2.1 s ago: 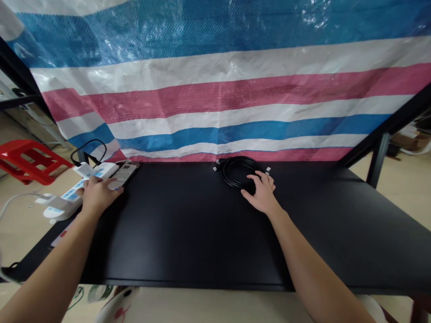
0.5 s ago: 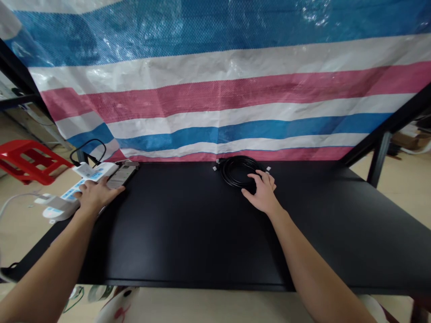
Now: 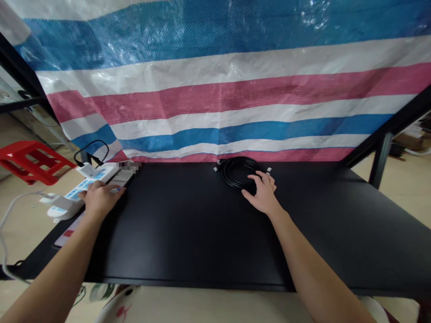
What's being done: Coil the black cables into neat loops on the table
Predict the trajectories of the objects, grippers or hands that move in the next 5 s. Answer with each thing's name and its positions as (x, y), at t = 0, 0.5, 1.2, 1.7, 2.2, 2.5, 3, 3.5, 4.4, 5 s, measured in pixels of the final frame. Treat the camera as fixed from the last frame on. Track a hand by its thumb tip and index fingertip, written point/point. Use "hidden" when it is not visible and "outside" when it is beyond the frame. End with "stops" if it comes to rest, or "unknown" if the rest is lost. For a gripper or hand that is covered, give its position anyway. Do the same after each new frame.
black cable: (238, 172) (238, 172) (238, 172) (238, 172) (238, 172) (238, 172) (238, 172) (238, 172) (223, 163) (193, 160)
left hand: (120, 186)/(119, 187) (122, 186)/(122, 186) (121, 187)/(123, 187) (128, 183)/(109, 181) (141, 172)/(122, 167) (139, 172)/(118, 169) (158, 174)/(151, 171) (196, 182)/(195, 186) (191, 169)/(187, 185) (137, 161)/(150, 181)
right hand: (241, 189)/(244, 178) (241, 189)/(244, 178) (241, 190)/(243, 178) (241, 190)/(243, 178) (241, 190)/(242, 178) (241, 190)/(242, 178) (241, 185)/(242, 183) (260, 177)/(260, 175) (274, 161)/(273, 164) (264, 171)/(260, 172)

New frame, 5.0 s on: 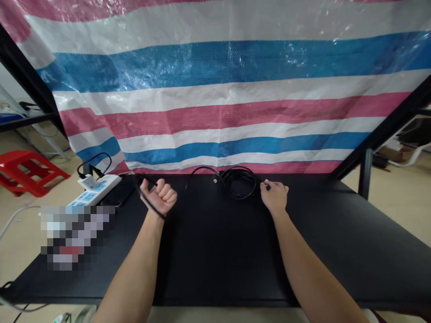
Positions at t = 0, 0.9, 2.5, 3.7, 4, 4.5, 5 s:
black cable: (195, 172) (196, 179) (205, 188) (196, 188) stops
black cable: (245, 183) (245, 187) (268, 180) (263, 182) (258, 186) (275, 193) (283, 202)
left hand: (144, 174)/(155, 193) (165, 181)/(169, 182) (180, 179)/(177, 187) (157, 178)/(159, 191) (157, 180)/(158, 191) (160, 180)/(161, 190) (164, 179)/(166, 185)
right hand: (262, 183)/(259, 184) (258, 183)/(257, 185) (289, 191)/(291, 188) (257, 179)/(275, 174) (249, 190)/(257, 177) (270, 202)/(275, 195) (230, 189)/(228, 186)

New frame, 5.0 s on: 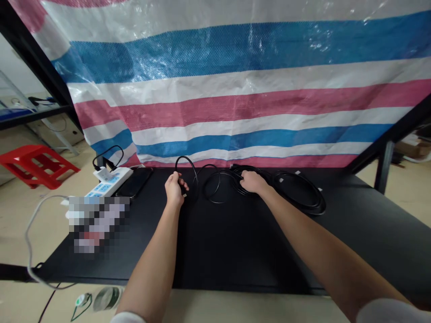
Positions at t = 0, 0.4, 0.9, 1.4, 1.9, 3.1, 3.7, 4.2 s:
black cable: (207, 181) (222, 176) (241, 170) (217, 174) (233, 164) (234, 175) (250, 175) (228, 168)
left hand: (177, 170)/(179, 176) (163, 171)/(165, 178) (159, 178)/(158, 184) (166, 176)/(167, 182) (180, 174)/(180, 183) (213, 179)/(211, 176) (232, 188)/(227, 181) unknown
right hand: (242, 181)/(239, 179) (274, 168)/(272, 168) (328, 166)/(325, 170) (244, 184)/(255, 181) (263, 171)/(273, 174) (244, 176)/(247, 184) (262, 174)/(264, 184) (240, 174)/(242, 185)

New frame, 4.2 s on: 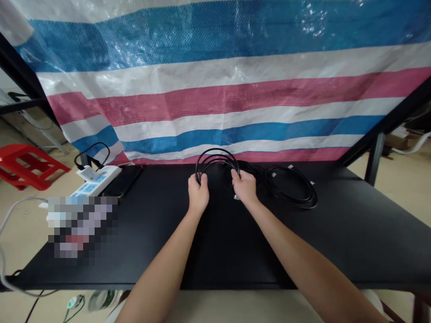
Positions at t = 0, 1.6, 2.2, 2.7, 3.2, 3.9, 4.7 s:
black cable: (218, 164) (196, 178) stops
black cable: (292, 186) (292, 186) (309, 187) hidden (242, 213) (246, 166) (226, 175)

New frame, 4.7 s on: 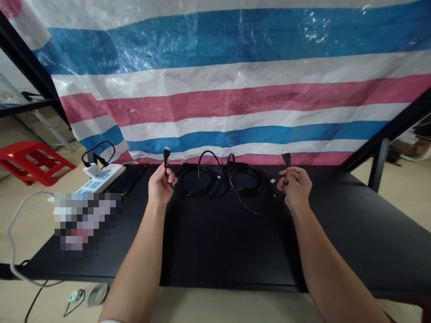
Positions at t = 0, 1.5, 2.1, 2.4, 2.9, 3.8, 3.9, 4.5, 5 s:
black cable: (226, 175) (217, 189) (233, 159) (239, 174) (232, 169) (207, 165) (203, 162) (224, 177) (212, 175)
left hand: (166, 165)/(167, 164) (177, 169)/(175, 164) (165, 164)/(166, 167) (145, 162)/(150, 175) (146, 176)/(147, 174) (160, 171)/(158, 174) (169, 172)/(168, 174) (192, 165)/(194, 176) (194, 175)/(191, 180)
right hand: (283, 168)/(288, 170) (274, 175)/(274, 173) (301, 162)/(293, 173) (334, 170)/(320, 180) unknown

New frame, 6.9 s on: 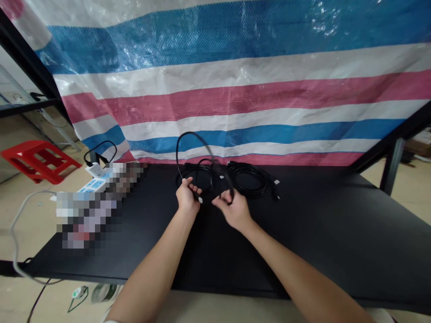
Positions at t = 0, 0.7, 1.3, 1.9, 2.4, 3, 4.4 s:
black cable: (205, 166) (252, 162) (220, 179) (230, 195) (232, 200) (225, 191) (217, 181)
left hand: (186, 180)/(187, 178) (223, 190)/(216, 201) (191, 171)/(194, 173) (204, 174)/(198, 187) (216, 196)/(219, 179) (213, 181)/(208, 176) (207, 177)/(195, 188)
right hand: (212, 198)/(228, 202) (255, 171)/(266, 181) (218, 199)/(237, 199) (233, 192)/(250, 191) (230, 197)/(247, 192) (237, 200)/(245, 197) (229, 187)/(230, 187)

